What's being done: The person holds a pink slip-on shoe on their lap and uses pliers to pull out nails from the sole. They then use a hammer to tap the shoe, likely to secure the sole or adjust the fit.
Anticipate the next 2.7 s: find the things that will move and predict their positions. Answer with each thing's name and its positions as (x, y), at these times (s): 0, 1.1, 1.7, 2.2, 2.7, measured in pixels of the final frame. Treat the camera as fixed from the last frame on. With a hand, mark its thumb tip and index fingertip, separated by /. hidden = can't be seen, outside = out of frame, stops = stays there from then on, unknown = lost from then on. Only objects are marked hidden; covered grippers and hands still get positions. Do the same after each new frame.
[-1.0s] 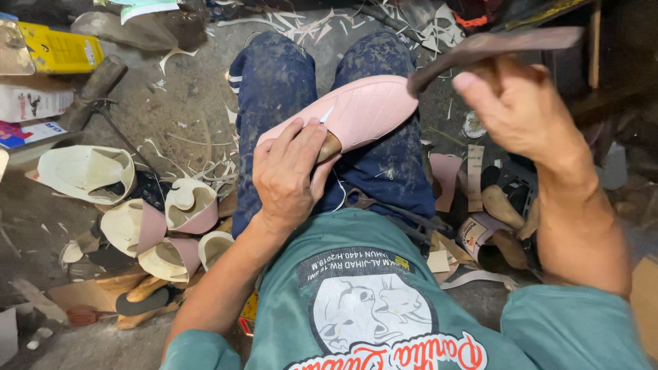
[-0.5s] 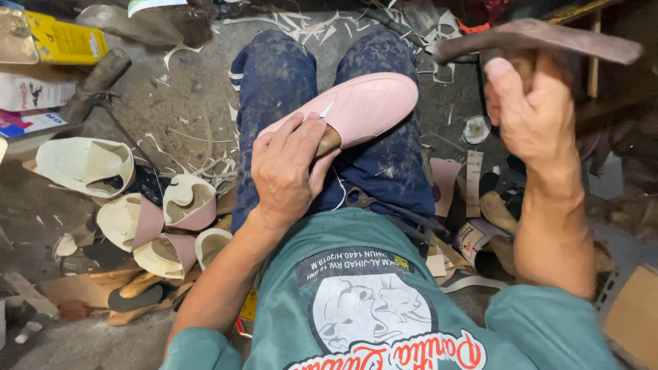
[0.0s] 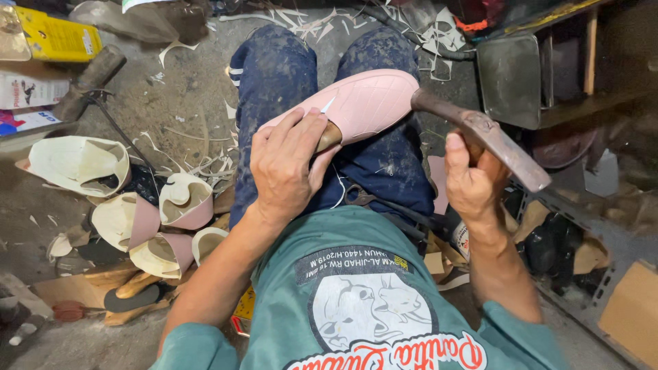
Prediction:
pink slip-on shoe on wooden last: (343, 110) (336, 111) (340, 112) (333, 112) (313, 122)
metal-headed cobbler's hammer: (479, 136) (432, 126) (448, 148) outside hidden
left hand: (340, 141)/(325, 119) (337, 143)/(323, 118) (340, 143)/(325, 119) (358, 188)/(352, 179) (293, 150)/(306, 98)
right hand: (451, 137)/(458, 133) (406, 132)/(422, 122) (427, 140)/(436, 141) outside unknown

